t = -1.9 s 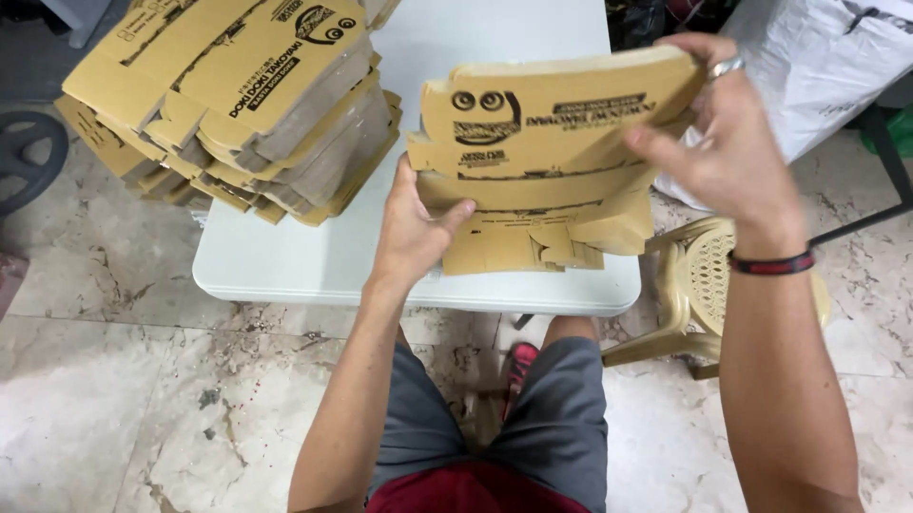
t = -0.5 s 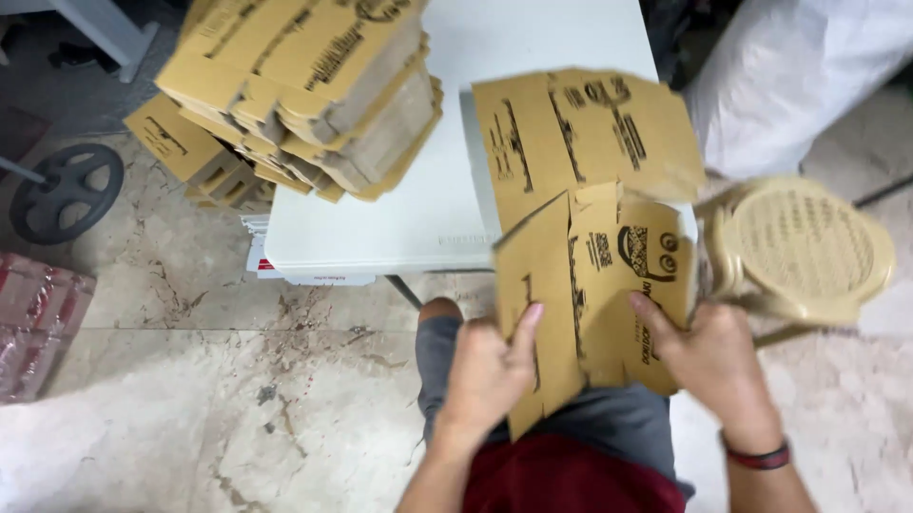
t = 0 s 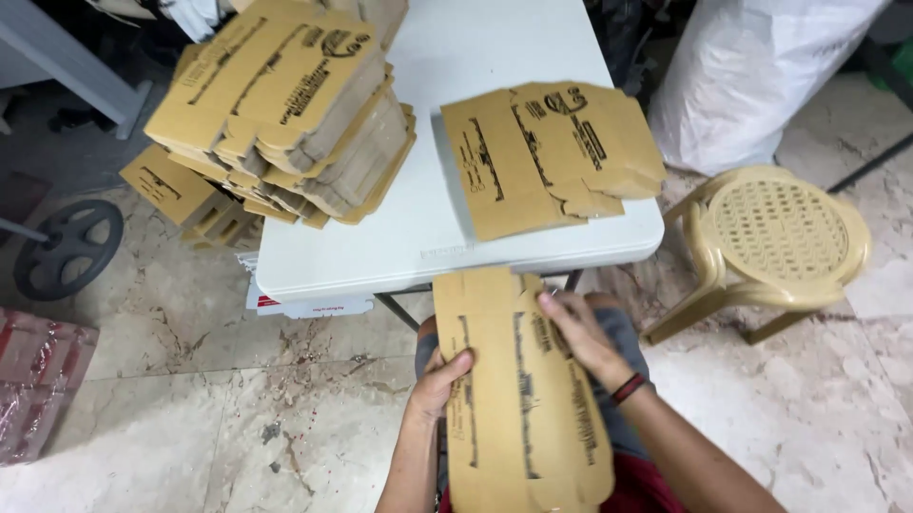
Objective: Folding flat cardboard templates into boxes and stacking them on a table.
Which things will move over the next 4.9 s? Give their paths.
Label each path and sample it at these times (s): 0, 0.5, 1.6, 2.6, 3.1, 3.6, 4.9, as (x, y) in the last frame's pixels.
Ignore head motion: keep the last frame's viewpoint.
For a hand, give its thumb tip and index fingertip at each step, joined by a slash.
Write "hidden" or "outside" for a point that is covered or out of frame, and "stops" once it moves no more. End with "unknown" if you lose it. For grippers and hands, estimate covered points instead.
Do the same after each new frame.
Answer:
bundle of printed brown cardboard templates: (521, 392) (494, 403) (491, 422) (471, 439) (471, 437) (469, 428) (469, 425)
left hand: (470, 358)/(483, 332) (395, 369)/(362, 342) (384, 349)/(407, 388) (332, 397)/(367, 435) (334, 396)/(370, 433) (340, 389)/(372, 426) (333, 396)/(369, 433)
right hand: (546, 298)/(542, 306) (470, 346)/(518, 345) (533, 392)/(521, 380) (514, 429)/(496, 427) (518, 431)/(496, 429) (518, 424)/(490, 409) (508, 423)/(471, 398)

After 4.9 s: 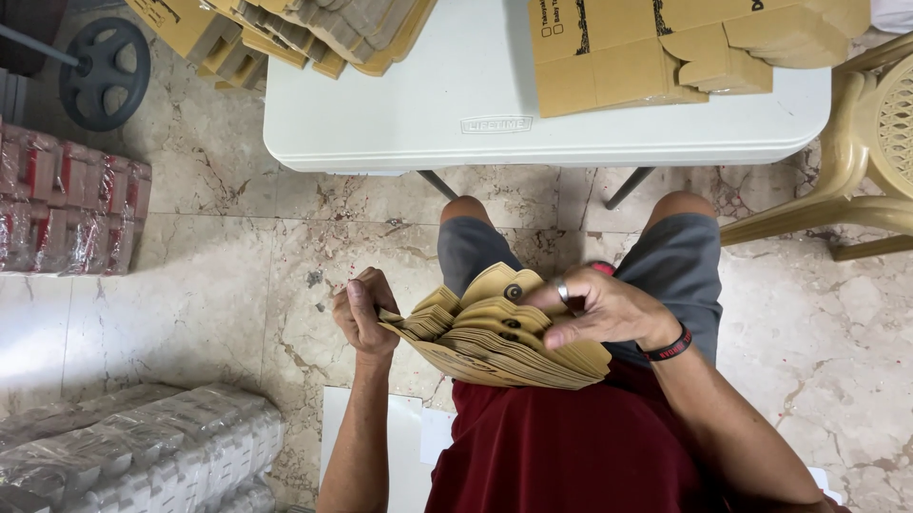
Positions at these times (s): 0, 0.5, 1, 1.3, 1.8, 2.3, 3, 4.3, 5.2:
bundle of printed brown cardboard templates: (499, 335) (497, 342) (495, 338) (496, 336) (497, 335) (495, 332) (497, 330) (494, 259) (533, 229)
left hand: (354, 283)/(393, 321) (354, 281)/(393, 322) (359, 281)/(398, 321) (358, 280)/(398, 318) (360, 278)/(397, 318) (362, 276)/(398, 314) (363, 275)/(398, 313) (452, 255)/(477, 230) (459, 143)/(510, 106)
right hand: (544, 344)/(505, 309) (546, 331)/(519, 268) (545, 374)/(508, 317) (548, 360)/(516, 321) (551, 350)/(518, 316) (550, 377)/(505, 311) (542, 339)/(511, 298) (628, 214)/(615, 199) outside

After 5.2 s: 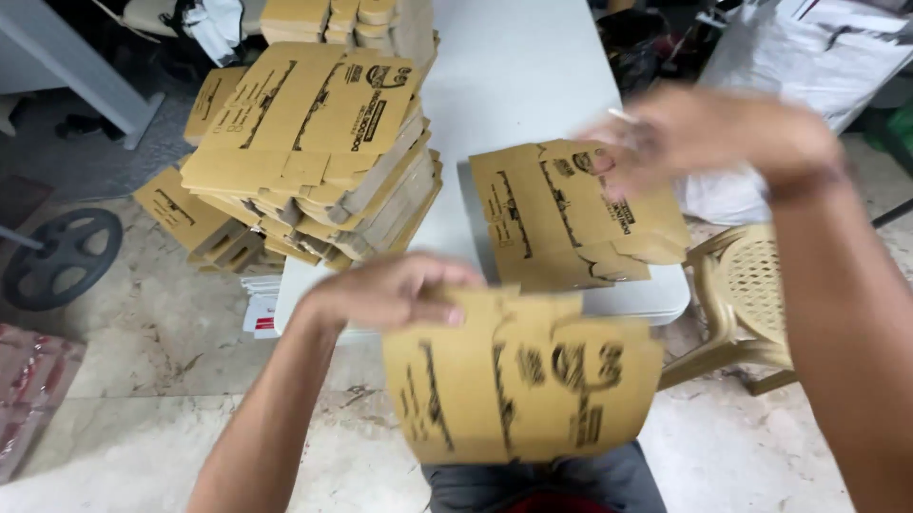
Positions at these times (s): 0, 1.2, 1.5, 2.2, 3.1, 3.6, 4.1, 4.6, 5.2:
bundle of printed brown cardboard templates: (521, 378) (655, 299) (665, 295) (673, 278) (640, 282) (637, 257) (613, 180) (618, 197) (598, 159)
bundle of printed brown cardboard templates: (573, 214) (573, 214) (633, 177) (533, 242) (549, 241) (519, 256) hidden hidden hidden
left hand: (464, 320)/(492, 294) (599, 260)/(561, 221) (591, 177)/(611, 161) (529, 300)/(538, 265) (552, 277)/(534, 250) (524, 185)/(527, 200) (523, 239)/(489, 164) (540, 248)/(488, 186) (538, 217)/(504, 183)
right hand: (605, 189)/(571, 142) (696, 326)/(677, 320) (698, 327)/(676, 328) (739, 318)/(721, 303) (692, 291)/(697, 317) (719, 290)/(705, 274) (663, 226)/(668, 200) (672, 229)/(706, 187) (669, 186)/(678, 177)

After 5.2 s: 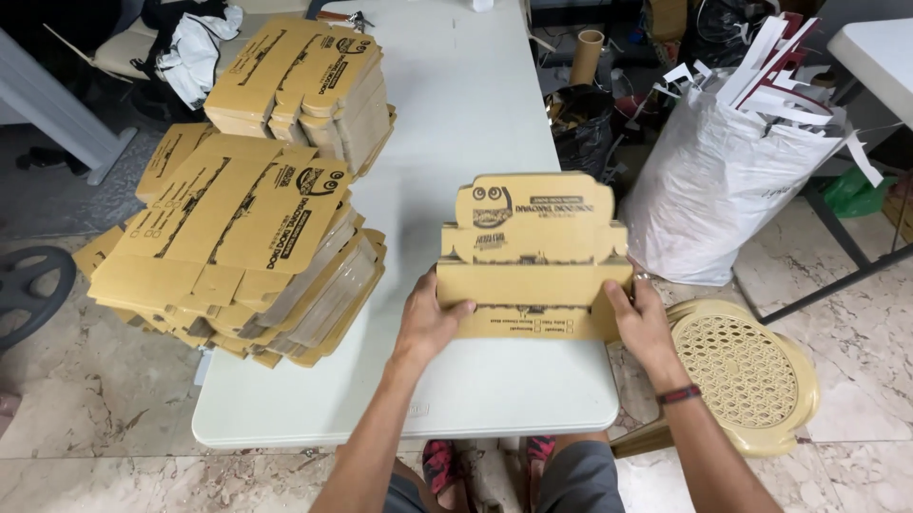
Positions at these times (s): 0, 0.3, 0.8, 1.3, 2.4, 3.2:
bundle of printed brown cardboard templates: (534, 259) (537, 234) (523, 167) stops
thick bundle of brown cardboard templates: (225, 228) (225, 228) (225, 228) (225, 228) (248, 233) (219, 223)
left hand: (478, 310)/(447, 270) (491, 258)/(472, 248) (483, 191)/(457, 183) (512, 202)/(491, 153) (232, 221)/(182, 187) (196, 207)/(142, 181)
right hand: (604, 286)/(615, 274) (598, 244)/(604, 242) (579, 175)/(584, 180) (618, 140)/(633, 138) (288, 246)/(318, 289) (299, 244)/(316, 278)

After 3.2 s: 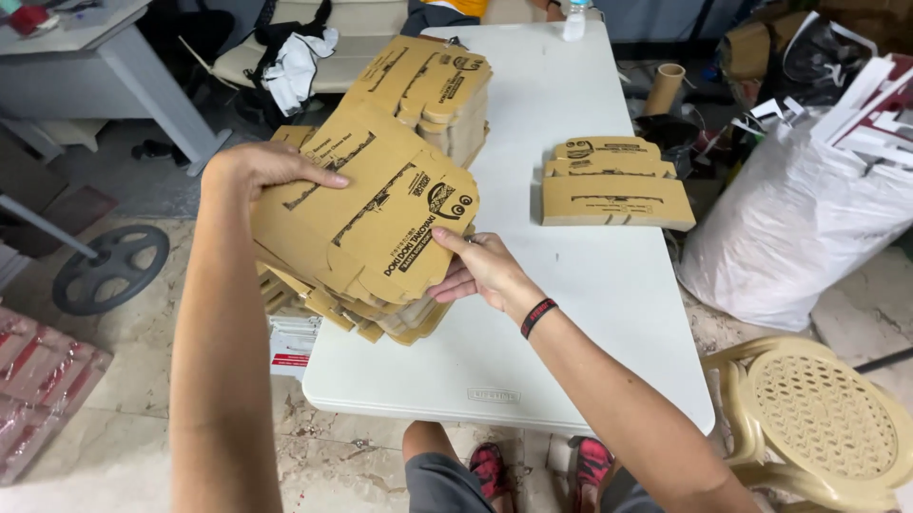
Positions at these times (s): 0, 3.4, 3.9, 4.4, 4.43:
bundle of printed brown cardboard templates: (613, 182) (606, 219) (596, 207) stops
thick bundle of brown cardboard templates: (364, 202) hidden hidden (732, 294) (734, 294)
left hand: (355, 185)/(300, 162) (690, 198)/(665, 208) (733, 194)/(735, 162) (572, 338)/(601, 317) (592, 347)/(595, 321)

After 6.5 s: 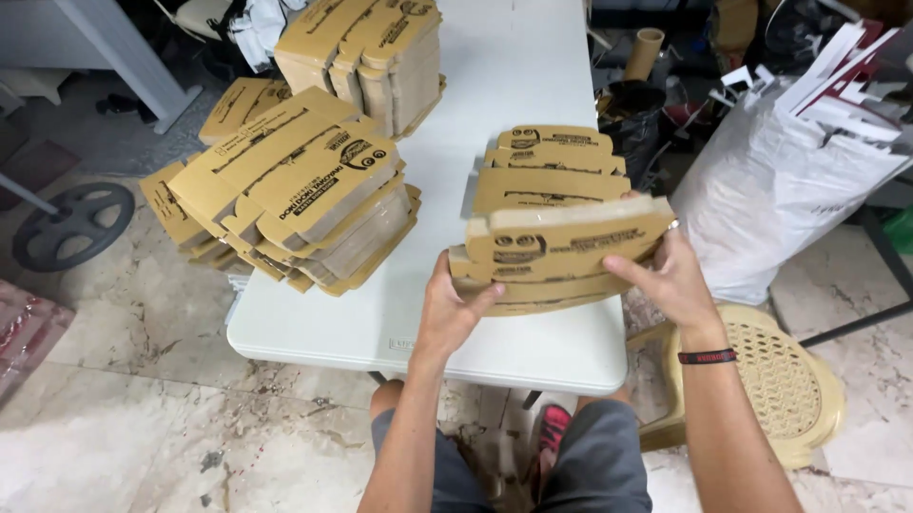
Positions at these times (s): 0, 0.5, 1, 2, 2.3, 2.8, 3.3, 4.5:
thick bundle of brown cardboard templates: (559, 256) (560, 261) (542, 288) (519, 499) (495, 503) outside outside outside
left hand: (509, 294)/(476, 254) (498, 312)/(468, 264) (484, 327)/(435, 266) (455, 454)/(459, 394) (426, 475)/(431, 435) (419, 411)/(423, 437) (389, 405)/(400, 451) (347, 444)/(368, 498)
right hand: (607, 265)/(636, 195) (630, 241)/(665, 143) (576, 292)/(627, 271) (541, 402)/(532, 380) (485, 440)/(503, 417) (425, 493)/(463, 439) (425, 488)/(456, 446) outside

